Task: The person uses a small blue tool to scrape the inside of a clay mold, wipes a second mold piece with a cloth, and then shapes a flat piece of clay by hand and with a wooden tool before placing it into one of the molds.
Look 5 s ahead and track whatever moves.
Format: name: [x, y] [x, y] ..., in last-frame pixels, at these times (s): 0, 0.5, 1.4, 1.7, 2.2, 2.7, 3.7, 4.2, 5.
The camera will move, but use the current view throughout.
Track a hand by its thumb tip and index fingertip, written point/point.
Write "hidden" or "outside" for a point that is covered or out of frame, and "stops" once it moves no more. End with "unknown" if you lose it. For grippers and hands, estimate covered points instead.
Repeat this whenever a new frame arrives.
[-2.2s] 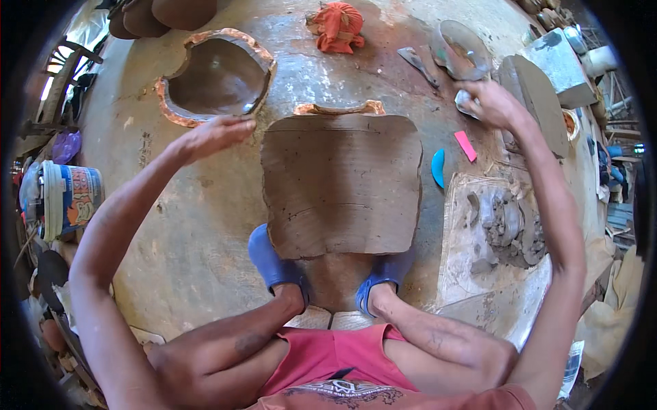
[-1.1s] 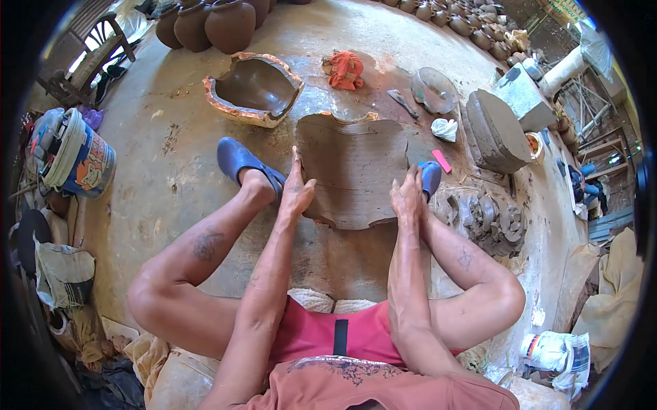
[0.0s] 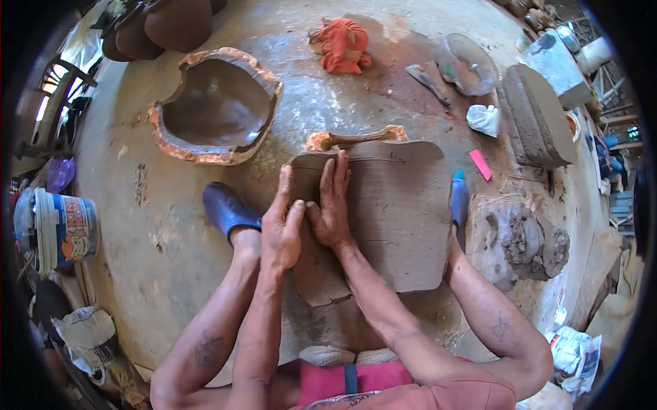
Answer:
grey clay slab: [372, 220] [375, 217] [362, 217] [381, 214] [375, 214] [378, 220] [373, 224] [364, 217] [361, 211]
orange-rimmed mold half: [356, 137] [359, 135] [337, 145] [364, 138] [360, 137] [364, 137] [378, 148] [373, 144] [368, 132]
left hand: [300, 204]/[286, 170] [301, 209]/[291, 174] [287, 212]/[278, 178] [311, 203]/[304, 166] [305, 199]/[299, 165] [302, 193]/[298, 160] [425, 238]/[408, 195] [404, 189]/[381, 160] [420, 145]/[379, 115]
right hand: [303, 204]/[332, 157] [315, 170]/[341, 126] [327, 126]/[318, 112] [338, 108]/[334, 99] [353, 155]/[367, 116] [324, 221]/[336, 175] [446, 268]/[450, 228] [443, 207]/[458, 173] [426, 199]/[441, 168]

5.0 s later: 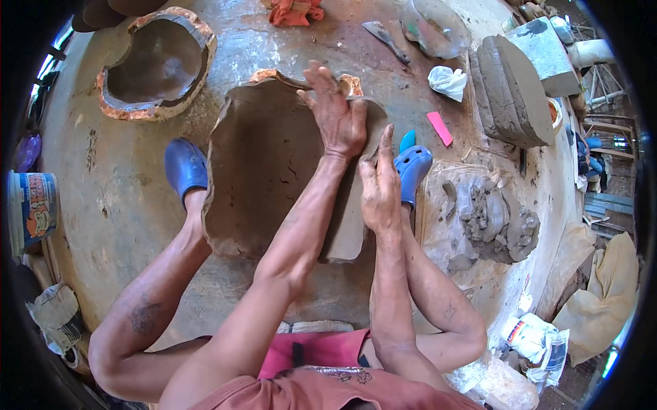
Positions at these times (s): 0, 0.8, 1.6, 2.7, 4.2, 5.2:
grey clay slab: [293, 169] [284, 169] [295, 174] [305, 176] [290, 175] [297, 182]
orange-rimmed mold half: [303, 82] [290, 86] [306, 87] [295, 87] [282, 90] [289, 95]
left hand: [366, 100]/[320, 67] [341, 44]/[305, 16] [367, 149]/[340, 108] [203, 133]/[214, 112] [187, 144]/[215, 134] [251, 109]/[244, 103]
right hand: [366, 160]/[390, 128] [361, 163]/[385, 131] [377, 161]/[387, 127] [264, 169]/[271, 132] [260, 147]/[266, 154] [317, 91]/[328, 85]

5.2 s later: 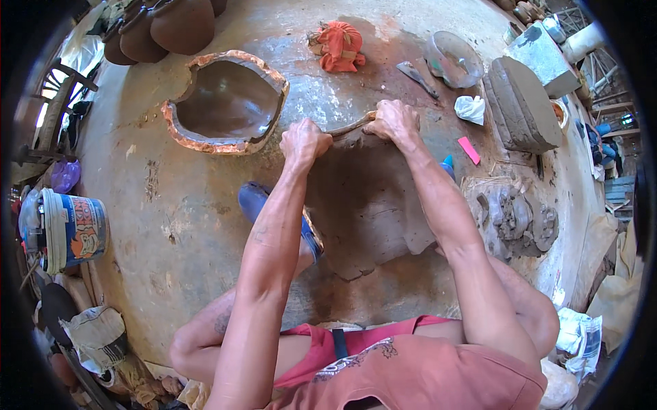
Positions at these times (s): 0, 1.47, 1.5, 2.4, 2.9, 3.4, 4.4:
grey clay slab: [364, 200] [357, 190] [356, 191] [349, 187] [342, 184] [342, 187] [360, 199]
orange-rimmed mold half: [349, 128] [342, 127] [340, 128] [327, 125] [336, 125] [325, 128] [343, 130]
left hand: [321, 141]/[311, 136] [324, 127]/[315, 132] [324, 127]/[315, 132] [307, 118]/[286, 111] [295, 193]/[283, 167] [281, 166]/[283, 156] [484, 204]/[459, 146]
right hand: [373, 124]/[379, 118] [342, 134]/[360, 119] [342, 133]/[359, 118] [437, 135]/[448, 117] [537, 214]/[555, 220] [535, 232]/[557, 240] [462, 272]/[469, 223]

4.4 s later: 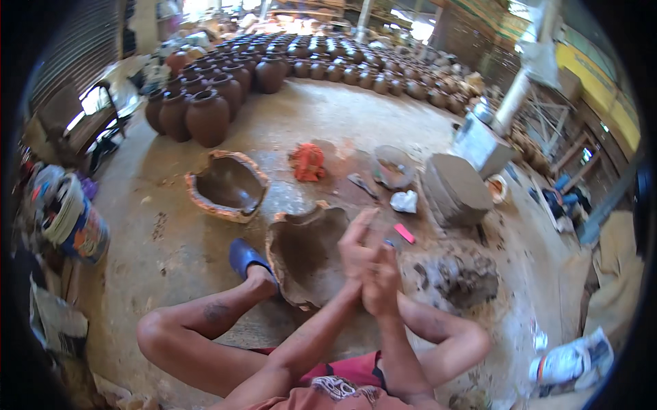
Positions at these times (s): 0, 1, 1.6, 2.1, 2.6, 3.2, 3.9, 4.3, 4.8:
grey clay slab: [310, 256] [310, 256] [310, 256] [310, 256] [310, 256] [324, 262] [327, 263] stops
small roll of clay: hidden hidden [342, 262] [326, 255] [319, 214] [303, 221] [311, 219] stops
left hand: [378, 229]/[360, 202] [342, 300]/[353, 217] [316, 259]/[337, 211] [296, 249]/[323, 226] [264, 232]/[257, 225] [266, 243]/[279, 242] [271, 243]/[283, 241] stops
right hand: [365, 266]/[370, 242] [351, 308]/[360, 222] [344, 238]/[359, 206] [336, 241]/[334, 221] [321, 219]/[319, 205] [306, 229]/[295, 217] [320, 228]/[306, 218] [319, 224]/[311, 216] [325, 222]/[326, 217]

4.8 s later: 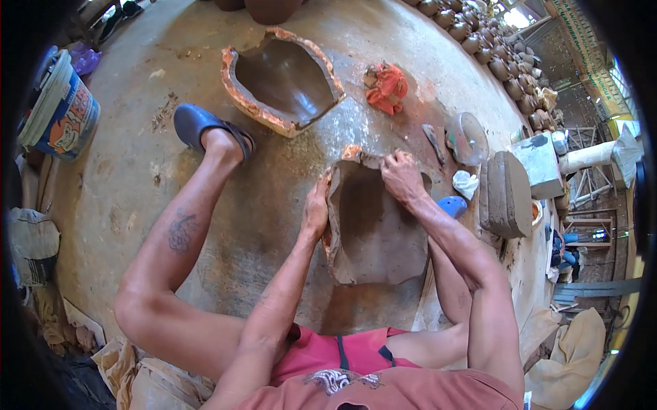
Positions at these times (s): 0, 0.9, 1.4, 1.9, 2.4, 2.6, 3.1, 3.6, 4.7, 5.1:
grey clay slab: [377, 220] [378, 222] [377, 222] [377, 225] [373, 227] [375, 226] [375, 224] [380, 227] [338, 215] [328, 216]
orange-rimmed mold half: [372, 156] [375, 157] [377, 157] [378, 157] [378, 158] [380, 158] [374, 155] [382, 158] [360, 147] [353, 147]
small roll of clay: [375, 162] [379, 163] [383, 164] [380, 163] [379, 164] [384, 165] [378, 162] [388, 163] hidden hidden
left hand: [320, 176]/[330, 172] [322, 179]/[330, 173] [320, 181]/[329, 175] [321, 180]/[329, 176] [319, 182]/[328, 176] [320, 181]/[331, 177] [318, 183]/[327, 177] [328, 186]/[334, 178] [287, 187]/[287, 166] [286, 189]/[290, 185]
right hand: [387, 172]/[389, 166] [401, 169]/[403, 167] [418, 159]/[421, 157] [396, 160]/[406, 157] [393, 191]/[401, 154] [370, 194]/[384, 156] [396, 175]/[402, 176] [371, 177]/[370, 179] [499, 243]/[509, 238] [436, 235]/[436, 228]

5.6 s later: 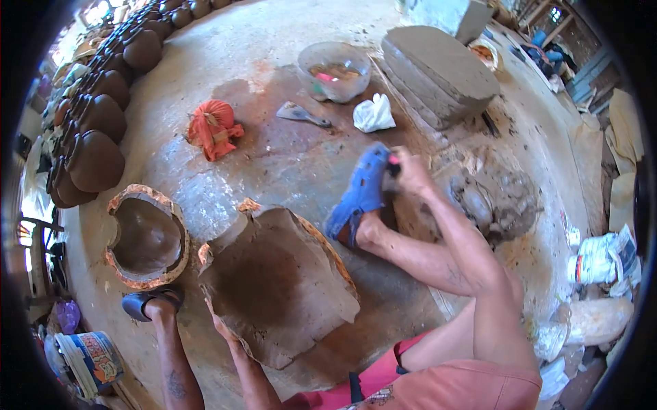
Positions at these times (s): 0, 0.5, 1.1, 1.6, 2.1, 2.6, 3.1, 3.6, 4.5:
grey clay slab: [277, 287] [284, 294] [298, 290] [288, 280] stops
orange-rimmed mold half: [226, 229] [242, 244] [253, 231] [230, 233] [223, 238] [230, 232] stops
small blue scraper: [361, 137] [346, 79] [294, 30] [243, 225] [227, 259] [240, 273] [319, 331] [268, 281] [305, 289]
left hand: [217, 297]/[236, 285] [129, 274]/[147, 251] [220, 304]/[229, 289] [230, 302]/[236, 285] [227, 303]/[232, 286] [221, 294]/[229, 279] [213, 289]/[220, 274] [220, 288]/[228, 274] [231, 295]/[232, 278]
right hand: [393, 171]/[392, 155] [349, 70]/[349, 68] [306, 34]/[308, 28] [266, 234]/[250, 221] [241, 259]/[228, 251] [254, 272]/[241, 270] [329, 321]/[315, 326] [286, 279]/[276, 276] [320, 285]/[312, 285]

